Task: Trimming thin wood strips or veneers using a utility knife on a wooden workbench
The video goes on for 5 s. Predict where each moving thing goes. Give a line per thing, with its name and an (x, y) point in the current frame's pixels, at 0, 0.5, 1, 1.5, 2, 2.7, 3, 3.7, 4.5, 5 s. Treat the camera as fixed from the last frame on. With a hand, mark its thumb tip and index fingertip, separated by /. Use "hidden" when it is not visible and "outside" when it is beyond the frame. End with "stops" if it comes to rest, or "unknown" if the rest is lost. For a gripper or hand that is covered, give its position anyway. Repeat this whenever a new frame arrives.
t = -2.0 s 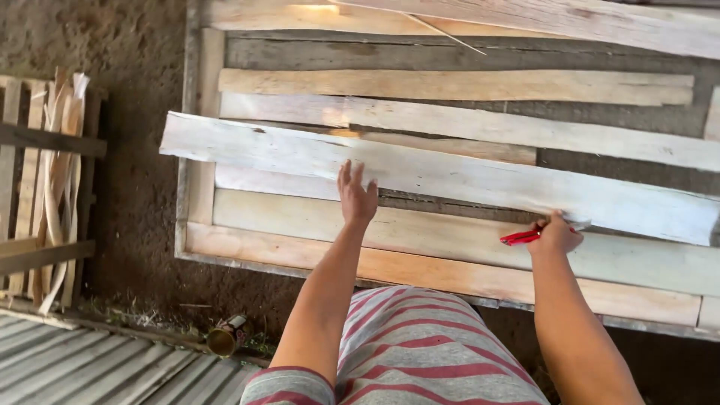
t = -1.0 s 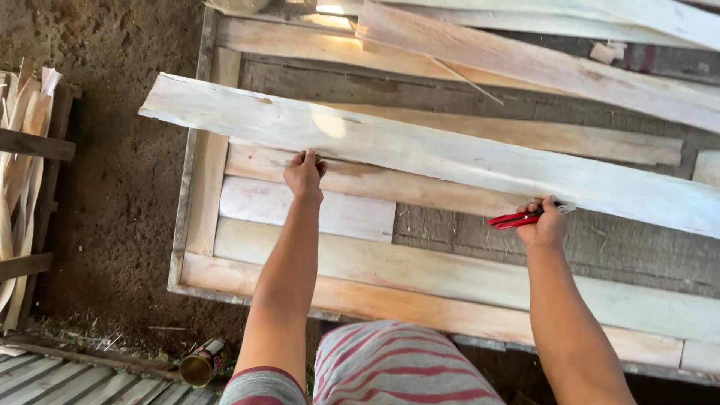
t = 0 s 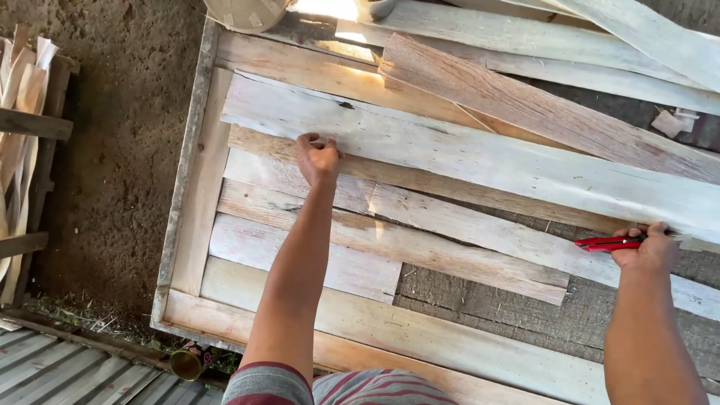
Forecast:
red utility knife: (619, 243) (620, 243) (626, 252) (627, 257) (617, 246) (621, 247) (622, 250) (618, 273) (537, 322) (559, 263)
narrow tan veneer strip: (461, 190) (461, 190) (459, 189) (458, 201) (457, 199) (456, 198) (465, 200) (456, 226) (451, 281) (444, 291)
left hand: (331, 138)/(321, 138) (387, 176)/(371, 137) (387, 174)/(394, 167) (379, 195)/(390, 186) (383, 181)/(383, 159) (394, 206)/(390, 174) (391, 204)/(387, 178) (392, 241)/(384, 212) (365, 295)/(360, 267) (376, 214)/(379, 176)
right hand: (653, 223)/(653, 223) (648, 234)/(661, 228) (654, 254)/(669, 242) (654, 258)/(660, 240) (641, 243)/(652, 234) (649, 236)/(651, 230) (653, 236)/(652, 232) (655, 247)/(667, 253) (562, 296)/(560, 302) (528, 260)/(562, 245)

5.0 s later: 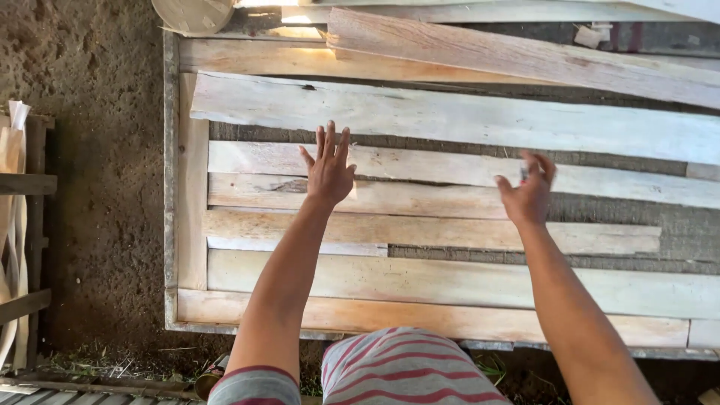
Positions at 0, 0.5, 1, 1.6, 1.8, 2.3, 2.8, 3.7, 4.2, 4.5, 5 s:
red utility knife: (525, 172) (540, 163) (564, 142) (617, 141) (621, 145) (561, 142) (502, 144) (508, 156) (531, 140) (547, 131) (542, 134)
long wide white veneer strip: (472, 119) (468, 124) (462, 127) (506, 148) (505, 146) (521, 119) (520, 121) (513, 122) (557, 121) stops
left hand: (354, 168)/(348, 130) (343, 141)/(339, 111) (337, 107)/(335, 107) (354, 124)/(353, 110) (356, 130)/(352, 112) (364, 147)/(367, 135) (369, 148)/(365, 117) (372, 145)/(366, 103) (365, 138)/(363, 99) (369, 129)/(365, 95) (413, 134)/(408, 94)
right hand: (499, 178)/(524, 154) (484, 146)/(484, 124) (513, 126)/(512, 116) (553, 128)/(549, 129) (561, 125)/(558, 124) (562, 142)/(565, 132) (495, 147)/(499, 124) (451, 130)/(456, 100) (457, 149)/(471, 95) (475, 145)/(486, 91) (514, 133)/(540, 119)

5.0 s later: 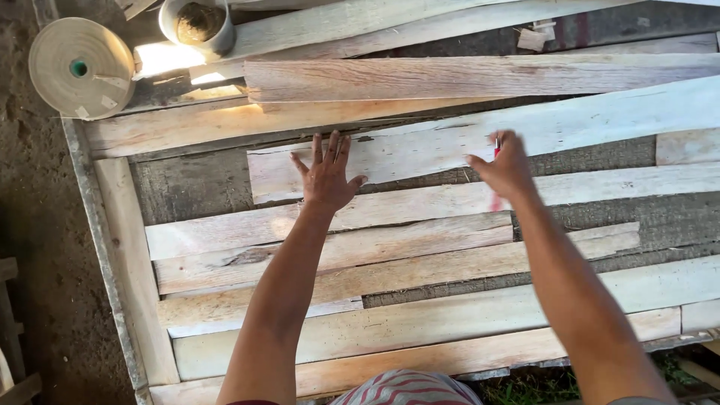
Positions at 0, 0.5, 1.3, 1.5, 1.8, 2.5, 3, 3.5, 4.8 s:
red utility knife: (497, 158) (401, 179) (382, 166) (383, 158) (382, 160) (384, 198) (391, 183) (382, 158) (393, 220)
left hand: (362, 180)/(348, 138) (365, 178)/(361, 134) (366, 180)/(363, 140) stops
right hand: (468, 161)/(492, 140) (401, 199)/(393, 194) (382, 195)/(388, 163) (382, 188)/(390, 169) (380, 196)/(391, 178) (378, 236)/(389, 219) (387, 214)/(394, 208) (381, 190)/(389, 179) (390, 247)/(398, 241)

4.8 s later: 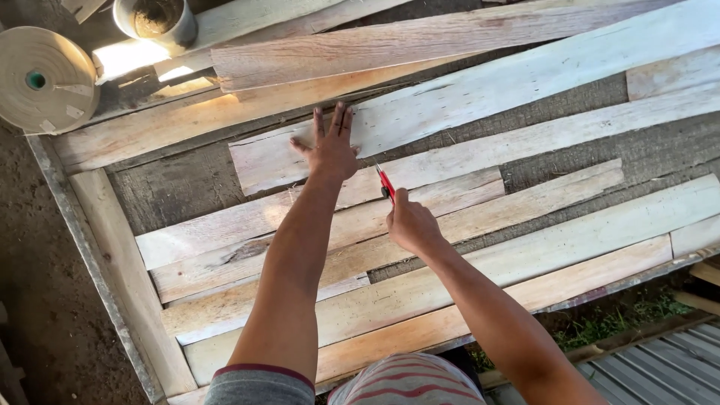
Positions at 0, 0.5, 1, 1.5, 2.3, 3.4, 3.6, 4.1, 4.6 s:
red utility knife: (387, 187) (369, 131) (367, 132) (369, 130) (366, 133) (375, 159) (377, 169) (380, 182) (381, 181)
right hand: (389, 213)/(395, 207) (371, 156)/(377, 149) (370, 155)/(374, 151) (370, 154)/(375, 152) (368, 155)/(371, 153) (374, 188)/(380, 176) (376, 198)/(384, 187) (382, 209)/(386, 201) (384, 209)/(388, 200)

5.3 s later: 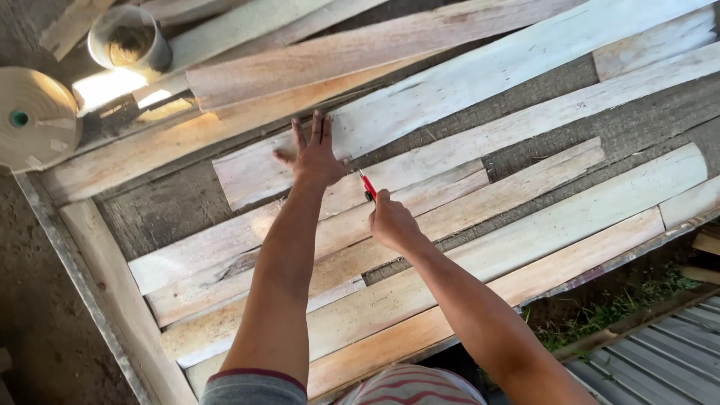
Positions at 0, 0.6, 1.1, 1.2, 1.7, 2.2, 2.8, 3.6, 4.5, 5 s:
red utility knife: (368, 187) (343, 133) (346, 144) (348, 146) (352, 159) (352, 160) (353, 163) (345, 133) (347, 142) (362, 172)
left hand: (345, 162)/(327, 119) (342, 163)/(326, 119) (337, 148)/(326, 119) (338, 149)/(326, 120) (337, 149)/(326, 118) stops
right hand: (374, 212)/(378, 207) (346, 158)/(353, 154) (350, 173)/(357, 163) (351, 174)/(358, 163) (354, 188)/(360, 177) (353, 190)/(360, 176) (358, 191)/(364, 179) (352, 158)/(357, 155) (350, 171)/(355, 165) (367, 196)/(370, 192)

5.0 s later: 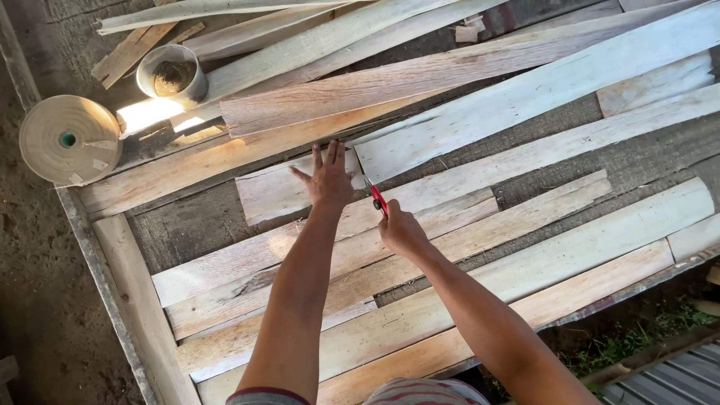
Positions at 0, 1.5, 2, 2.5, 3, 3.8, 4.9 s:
red utility knife: (378, 199) (368, 175) (365, 111) outside (501, 134) (521, 183) (418, 245)
long wide white veneer strip: (529, 94) (529, 94) (529, 94) (529, 94) (567, 83) (587, 147) (442, 205)
short white veneer piece: (298, 186) (296, 196) (282, 144) (291, 16) (289, 22) (289, 22) hidden
left hand: (350, 175)/(341, 143) (333, 171)/(329, 159) (332, 112)/(333, 91) (338, 111)/(328, 98) (361, 161)/(348, 154) (375, 248)/(382, 243) unknown
right hand: (382, 221)/(385, 218) (361, 195)/(369, 193) (344, 130)/(354, 130) (355, 24)/(366, 18) (476, 136)/(485, 140) (521, 167)/(509, 173) (407, 230)/(410, 230)

